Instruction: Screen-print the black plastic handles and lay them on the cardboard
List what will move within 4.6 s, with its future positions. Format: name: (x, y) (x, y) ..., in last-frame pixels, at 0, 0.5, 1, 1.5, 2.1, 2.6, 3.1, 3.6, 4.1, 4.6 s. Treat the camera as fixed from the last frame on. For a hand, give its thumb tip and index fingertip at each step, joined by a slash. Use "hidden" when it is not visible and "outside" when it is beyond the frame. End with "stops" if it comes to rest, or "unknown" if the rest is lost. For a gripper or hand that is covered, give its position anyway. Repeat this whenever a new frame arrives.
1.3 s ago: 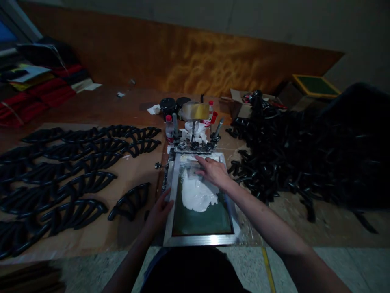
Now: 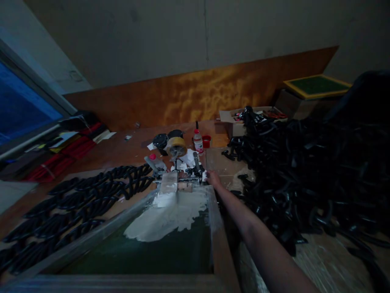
white wiping tissue: (205, 175) (209, 170) (192, 199) (166, 245) (169, 244) (166, 254) (175, 229) (167, 256) hidden hidden
black plastic handle: hidden hidden (175, 250) (160, 260) (168, 259) (170, 255) (172, 252) (176, 249) (179, 247) (180, 248)
right hand: (204, 178)/(205, 175) (210, 170)/(209, 174) unknown

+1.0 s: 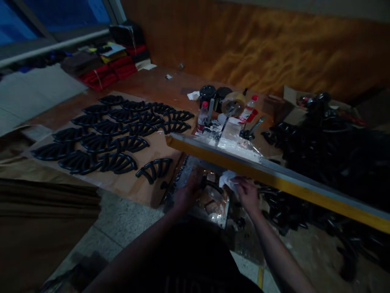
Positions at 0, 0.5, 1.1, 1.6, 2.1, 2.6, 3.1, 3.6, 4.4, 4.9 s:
white wiping tissue: (228, 159) (201, 179) (205, 179) (200, 184) (211, 172) (200, 185) hidden hidden hidden hidden
black plastic handle: (210, 185) (198, 185) (203, 187) (206, 186) (208, 185) (210, 185) (211, 185) (211, 186) (176, 180) (144, 174)

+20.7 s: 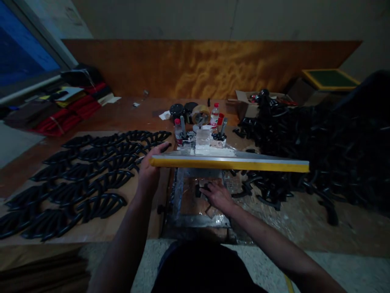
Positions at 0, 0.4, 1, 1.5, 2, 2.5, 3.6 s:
ink-covered squeegee: (203, 141) (203, 141) (209, 176) (203, 181) (206, 190) (199, 168) (202, 143)

